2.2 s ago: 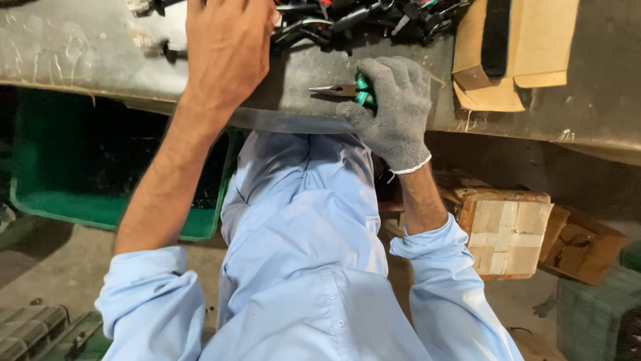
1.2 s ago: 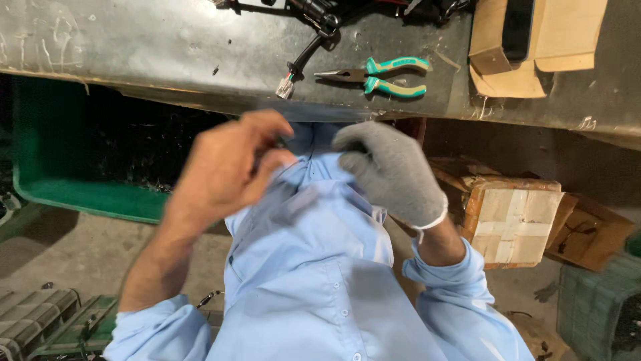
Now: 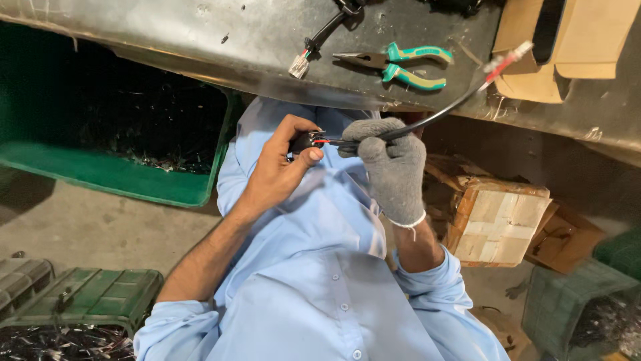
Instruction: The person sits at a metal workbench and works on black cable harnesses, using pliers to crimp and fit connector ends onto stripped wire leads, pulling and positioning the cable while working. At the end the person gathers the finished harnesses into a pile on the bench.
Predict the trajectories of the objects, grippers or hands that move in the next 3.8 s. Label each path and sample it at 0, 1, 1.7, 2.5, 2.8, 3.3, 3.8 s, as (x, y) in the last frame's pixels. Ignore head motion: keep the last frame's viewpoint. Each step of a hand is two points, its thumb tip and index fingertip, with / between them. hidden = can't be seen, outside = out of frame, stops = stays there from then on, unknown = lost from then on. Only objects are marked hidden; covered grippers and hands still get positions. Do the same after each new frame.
green-handled long-nose pliers: (391, 64) (391, 64) (391, 64) (335, 148) (341, 144) (337, 155) (330, 144)
black cable harness with switch: (406, 129) (408, 125) (396, 107) (383, 100) (382, 117) (368, 81) (373, 87)
left hand: (324, 153)/(316, 134) (321, 155)/(325, 137) (324, 152)/(327, 125) (320, 153)/(310, 130) (316, 152)/(313, 136) (317, 146)/(300, 117) (313, 134)/(304, 106)
right hand: (364, 141)/(355, 135) (324, 155)/(337, 139) (330, 139)/(334, 134) (325, 152)/(326, 131) (333, 150)/(336, 133) (320, 162)/(331, 145) (314, 153)/(331, 140)

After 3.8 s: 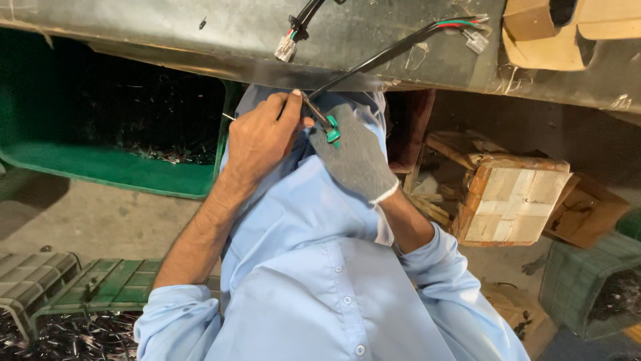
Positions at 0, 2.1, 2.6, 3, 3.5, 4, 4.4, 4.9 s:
green-handled long-nose pliers: (330, 128) (391, 25) stops
black cable harness with switch: hidden hidden hidden hidden outside (480, 44) (321, 113) (325, 115)
right hand: (314, 139)/(332, 124) (357, 39)/outside outside outside outside (426, 90)/(401, 82) (339, 152)/(333, 142) (342, 128)/(339, 115)

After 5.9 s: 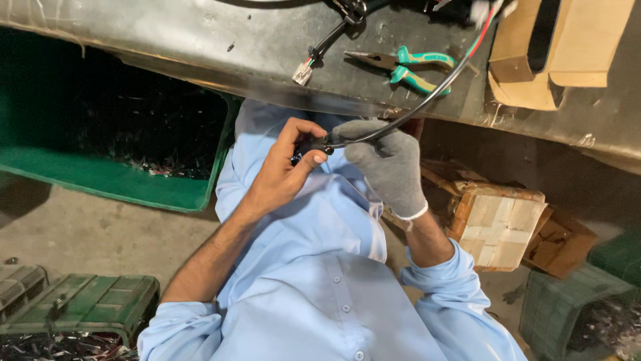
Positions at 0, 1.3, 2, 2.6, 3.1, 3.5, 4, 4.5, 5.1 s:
green-handled long-nose pliers: (400, 65) (400, 65) (342, 145) (344, 145) (345, 151) (341, 154) (335, 147) (345, 151) (399, 62)
black cable harness with switch: (406, 118) (398, 104) (389, 120) (393, 125) (371, 94) (376, 87) (376, 89) (378, 101) (130, 126)
left hand: (324, 154)/(320, 135) (321, 141)/(327, 122) (325, 162)/(319, 136) (326, 163)/(320, 140) (328, 149)/(311, 123) (323, 142)/(311, 115) (324, 139)/(307, 110) (327, 144)/(314, 122) (202, 122)/(149, 103)
right hand: (352, 148)/(346, 132) (347, 137)/(350, 120) (325, 155)/(335, 129) (335, 151)/(336, 130) (333, 158)/(343, 141) (324, 158)/(338, 145) (320, 153)/(331, 133) (327, 156)/(336, 136) (373, 80)/(402, 48)

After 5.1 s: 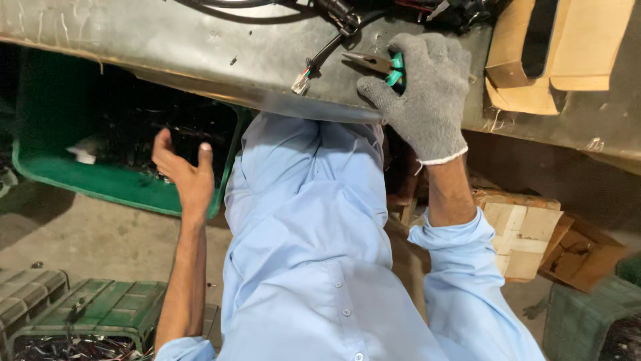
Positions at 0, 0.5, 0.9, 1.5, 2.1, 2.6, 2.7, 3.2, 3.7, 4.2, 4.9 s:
green-handled long-nose pliers: (393, 69) (395, 70) (395, 70) (395, 70) (395, 70) (395, 70) (395, 70) (395, 70) (395, 70) (395, 70) (348, 161)
black cable harness with switch: hidden (144, 18) (417, 66) (420, 115) (330, 140) (369, 115) (393, 106) (413, 143) (415, 138) (392, 115) (386, 113)
left hand: (207, 131)/(158, 114) (284, 17)/outside (346, 154)/(337, 124) (346, 158)/(345, 142) (278, 114)/(262, 106) (301, 153)/(289, 116) (328, 169)/(326, 145) (316, 155)/(319, 151) (333, 168)/(335, 149) (333, 167)/(335, 149) (326, 170)/(315, 144)
right hand: (369, 88)/(395, 56) (411, 77)/(463, 32) (424, 86)/(384, 104) (398, 141)/(378, 139) (350, 158)/(347, 143) (354, 139)/(345, 141) (361, 136)/(350, 138) (334, 165)/(336, 145) (336, 167)/(344, 154) (337, 157)/(342, 147) (335, 168)/(343, 147)

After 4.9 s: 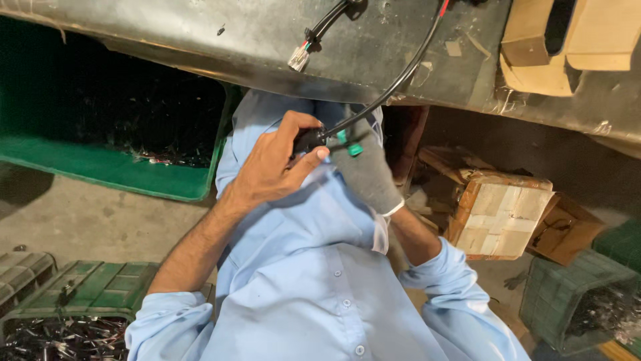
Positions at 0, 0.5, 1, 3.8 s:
green-handled long-nose pliers: (348, 142) (347, 142) (341, 153) (393, 44)
left hand: (325, 153)/(313, 125) (319, 154)/(316, 133) (324, 144)/(312, 118) outside
right hand: (333, 149)/(341, 126) (336, 143)/(337, 130) (325, 159)/(339, 146) (355, 51)/(392, 15)

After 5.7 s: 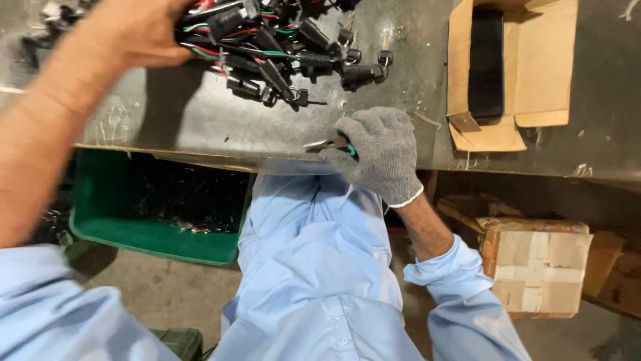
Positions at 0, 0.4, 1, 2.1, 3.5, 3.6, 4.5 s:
green-handled long-nose pliers: (348, 146) (338, 151) (335, 123) (348, 133) (353, 136) stops
bunch of black cable harnesses: hidden (290, 47) (279, 76) (274, 110) stops
black cable harness with switch: hidden hidden hidden hidden (353, 161) (365, 156) (389, 189)
right hand: (326, 155)/(341, 127) (318, 163)/(327, 131) (321, 138)/(333, 115) (329, 136)/(342, 112) (338, 191)/(332, 186) (339, 189)/(333, 185) (317, 214)/(328, 203)

